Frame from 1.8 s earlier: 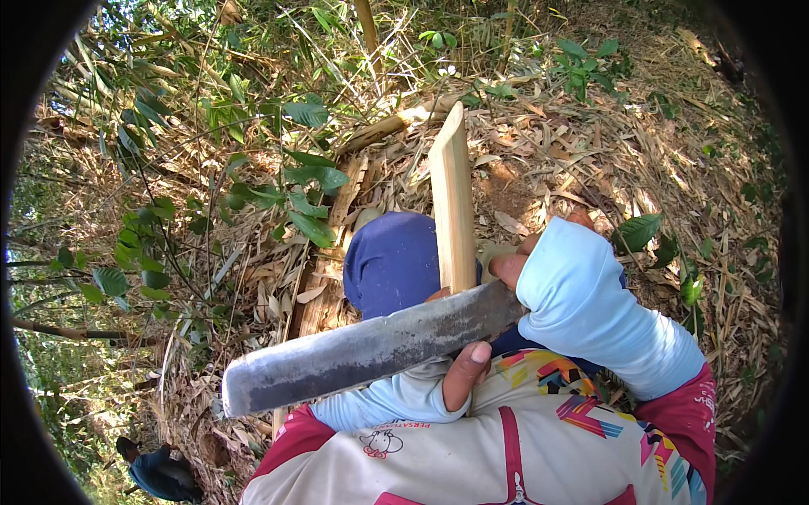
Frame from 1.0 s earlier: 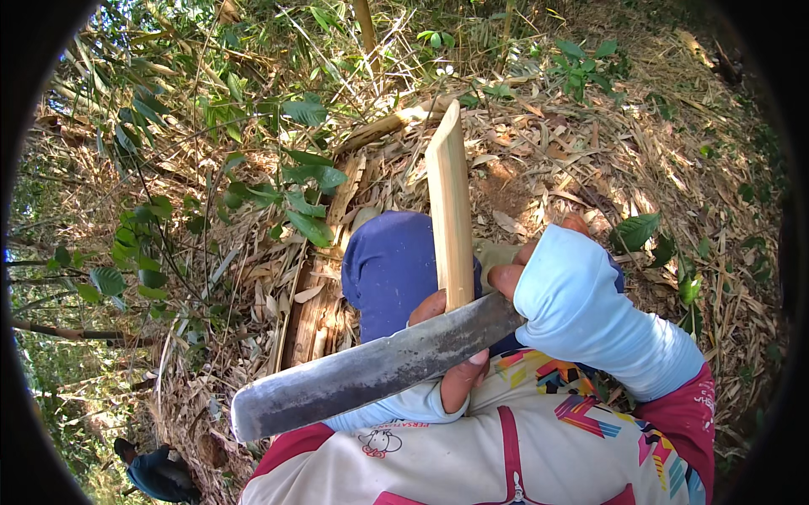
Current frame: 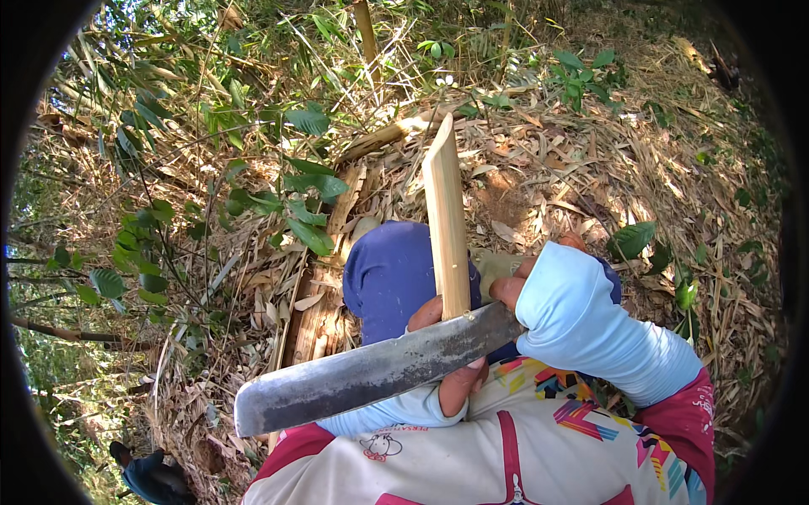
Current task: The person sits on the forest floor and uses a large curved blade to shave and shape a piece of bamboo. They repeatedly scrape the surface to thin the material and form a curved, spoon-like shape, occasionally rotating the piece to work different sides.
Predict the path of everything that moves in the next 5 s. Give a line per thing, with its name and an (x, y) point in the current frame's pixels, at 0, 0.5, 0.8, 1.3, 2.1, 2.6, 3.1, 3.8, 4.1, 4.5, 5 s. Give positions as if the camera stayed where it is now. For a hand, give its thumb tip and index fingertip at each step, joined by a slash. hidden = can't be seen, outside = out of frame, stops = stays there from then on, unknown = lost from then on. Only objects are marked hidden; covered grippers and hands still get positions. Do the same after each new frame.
large curved machete: (398, 362) (403, 367) (404, 366) (408, 363) (397, 360) (399, 324) (464, 12) (417, 293) (406, 353) (407, 361) (405, 309)
spoon-shaped bamboo piece: (451, 263) (452, 265) (449, 267) (450, 268) (444, 269) (453, 255) (470, 283) (453, 251) (452, 269) (453, 268) (456, 251)
left hand: (480, 348)/(450, 291) (479, 354)/(459, 301) (478, 353)/(462, 302) (477, 353)/(455, 297) (473, 350)/(449, 296) (478, 360)/(467, 330) (482, 376)/(465, 324) (481, 355)/(464, 299) (481, 345)/(460, 291) (479, 348)/(451, 293) (483, 352)/(462, 297)
right hand: (509, 315)/(511, 298) (513, 312)/(513, 296) (512, 302)/(515, 291) (514, 292)/(514, 280) (507, 316)/(511, 300) (530, 269)/(519, 242) (565, 120)/(557, 95) (537, 294)/(529, 262) (518, 317)/(517, 299) (521, 316)/(517, 295) (530, 280)/(525, 259)

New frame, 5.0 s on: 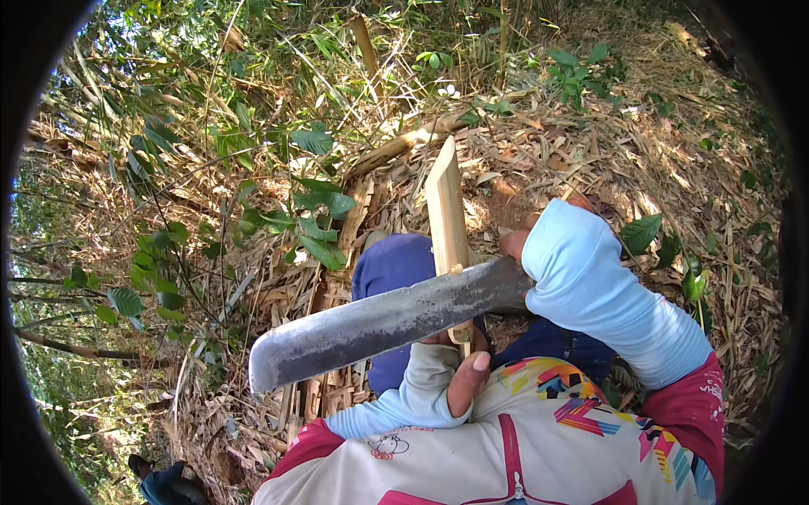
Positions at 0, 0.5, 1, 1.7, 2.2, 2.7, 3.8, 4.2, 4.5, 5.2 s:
large curved machete: (407, 316) (410, 272) (461, 81) (423, 345) (421, 328) (419, 155) (413, 332) (407, 280) (405, 152) (411, 354)
spoon-shaped bamboo piece: (451, 259) (453, 290) (457, 274) (453, 273) (453, 266) (461, 267) (449, 271) (452, 295) (454, 271) (442, 285)
left hand: (482, 354)/(460, 302) (480, 355)/(451, 302) (481, 358)/(455, 306) (485, 347)/(463, 303) (485, 342)/(463, 300) (487, 352)/(460, 303) (480, 349)/(469, 307) (480, 355)/(447, 296) (479, 355)/(451, 302) (459, 354)/(470, 328)
right hand: (526, 282)/(520, 262) (533, 235)/(521, 210) (550, 180)/(551, 158) (532, 298)/(527, 285) (534, 280)/(525, 260) (546, 177)/(537, 153) (524, 289)/(516, 269) (527, 248)/(522, 226) (531, 168)/(525, 141) (511, 306)/(512, 296)

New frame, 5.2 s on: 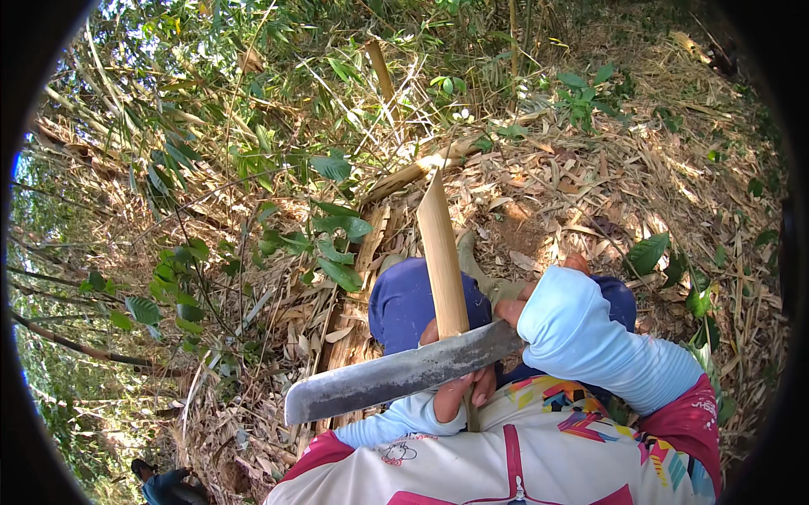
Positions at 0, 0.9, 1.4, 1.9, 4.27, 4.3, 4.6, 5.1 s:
large curved machete: (420, 367) (415, 322) (404, 196) (503, 163) hidden hidden hidden hidden
spoon-shaped bamboo piece: (450, 306) (443, 277) (450, 299) (448, 299) (473, 280) (479, 277) (478, 279) (462, 293)
left hand: (464, 368)/(475, 345) (470, 366)/(461, 326) (474, 375)/(460, 329) (462, 375)/(456, 327) (506, 323)/(465, 277) (508, 322)/(467, 276) (503, 318)/(450, 270) (396, 250)/(372, 211)
right hand: (514, 325)/(515, 316) (523, 283)/(504, 256) (531, 196)/(521, 174) (535, 237)/(538, 220) (510, 385)/(498, 329) (510, 385)/(498, 331) (512, 378)/(495, 348) (532, 342)/(529, 346)

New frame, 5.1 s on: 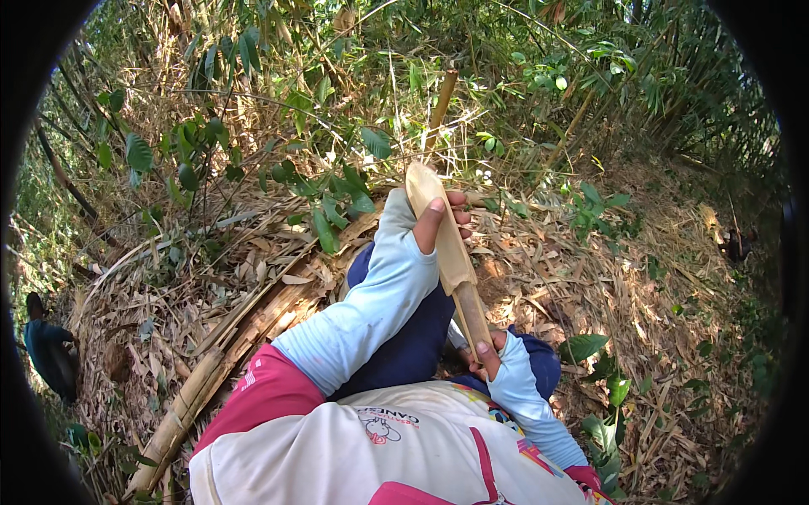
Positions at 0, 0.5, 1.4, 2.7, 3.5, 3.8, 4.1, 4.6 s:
spoon-shaped bamboo piece: (455, 268) (452, 279) (444, 276) (431, 245) (425, 227) (425, 234) (420, 237) (412, 245)
left hand: (445, 200)/(432, 175) (431, 195)/(429, 181) (388, 179)/(425, 187) (414, 218)/(453, 233) (415, 204)/(436, 195) (391, 176)/(402, 157) (387, 159)/(396, 155) (350, 147)/(374, 143)
right hand: (481, 343)/(473, 349) (478, 341)/(471, 347) (473, 344)/(466, 352) (440, 361)/(437, 333) (409, 346)/(427, 301) (426, 334)/(436, 316) (430, 333)/(436, 318) (437, 336)/(433, 298)

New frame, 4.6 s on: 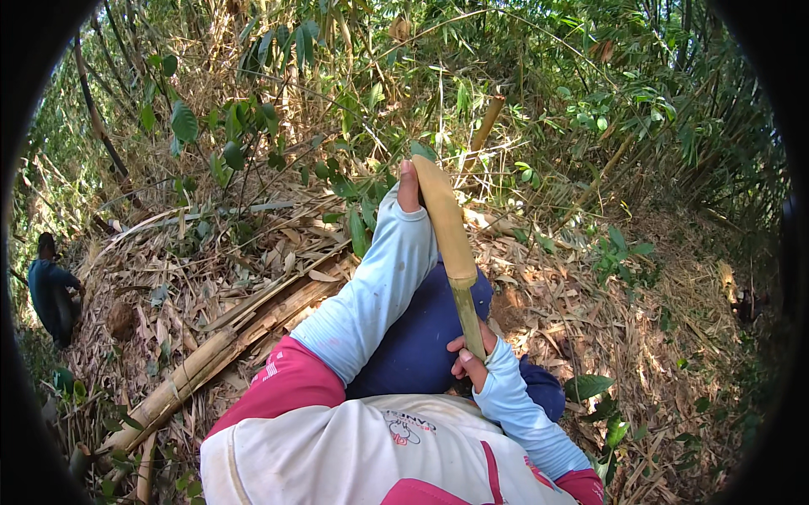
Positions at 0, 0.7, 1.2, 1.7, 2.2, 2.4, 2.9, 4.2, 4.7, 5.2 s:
spoon-shaped bamboo piece: (458, 263) (485, 246) (471, 263) (450, 268) (461, 273) (479, 262) (499, 263) (522, 285) (519, 284) (517, 304)
left hand: (416, 159)/(436, 160) (486, 236)/(491, 231) (407, 177)/(434, 175) (390, 175)/(431, 183) (439, 202)/(452, 217) (476, 232)/(481, 232) (509, 287)/(513, 270) (492, 325)/(502, 315) (493, 296)/(513, 305) (502, 336)/(507, 334)
right hand: (464, 353)/(465, 316) (488, 342)/(502, 296) (490, 345)/(502, 305) (482, 346)/(468, 342) (482, 354)/(475, 342) (487, 352)/(477, 346) (487, 356)/(478, 358) (502, 356)/(509, 304) (506, 342)/(513, 281) (630, 262)/(649, 218)

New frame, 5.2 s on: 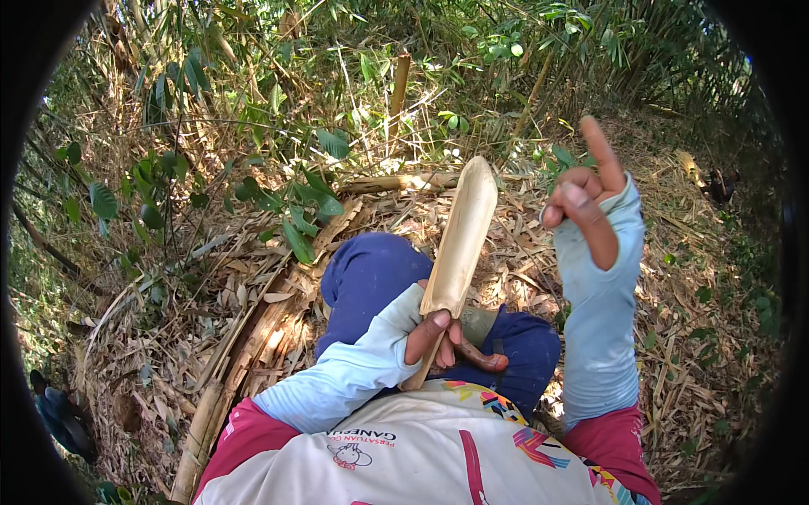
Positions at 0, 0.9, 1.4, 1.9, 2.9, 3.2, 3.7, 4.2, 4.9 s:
spoon-shaped bamboo piece: (453, 271) (474, 307) (481, 310) (471, 312) (464, 310) (463, 303) (459, 286) (451, 277) (433, 260)
left hand: (447, 313)/(455, 307) (451, 350)/(453, 356) (449, 359)/(463, 353) (441, 359)/(460, 344) (440, 357)/(459, 344) (441, 354)/(460, 342) (445, 342)/(456, 326) (437, 337)/(443, 313) (442, 322)/(429, 264)
right hand: (566, 190)/(576, 129) (505, 264)/(547, 217) (525, 201)/(525, 234) (550, 220)/(498, 250) (531, 260)/(477, 266) (526, 257)/(473, 250) (505, 259)/(467, 250) (474, 283)/(465, 278) (465, 364)/(465, 344)

